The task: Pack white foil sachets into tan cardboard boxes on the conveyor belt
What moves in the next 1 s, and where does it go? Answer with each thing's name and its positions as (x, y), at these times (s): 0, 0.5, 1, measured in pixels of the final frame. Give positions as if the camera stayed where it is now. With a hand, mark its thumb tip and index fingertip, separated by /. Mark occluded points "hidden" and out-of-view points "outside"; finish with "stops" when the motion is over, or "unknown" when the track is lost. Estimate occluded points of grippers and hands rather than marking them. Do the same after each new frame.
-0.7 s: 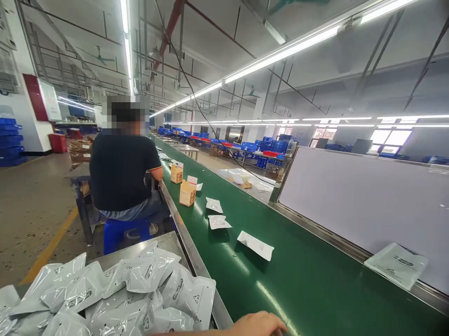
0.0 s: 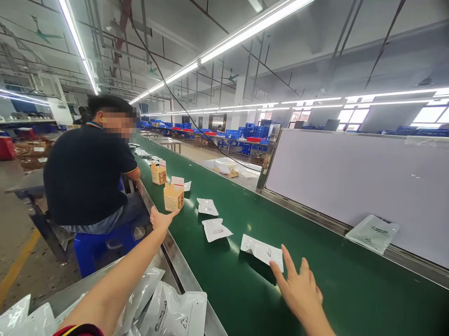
tan cardboard box: (173, 197) (208, 229) outside
white foil sachet: (262, 251) (284, 266) outside
right hand: (278, 264)/(286, 253) (298, 276)/(293, 275) outside/(303, 329)

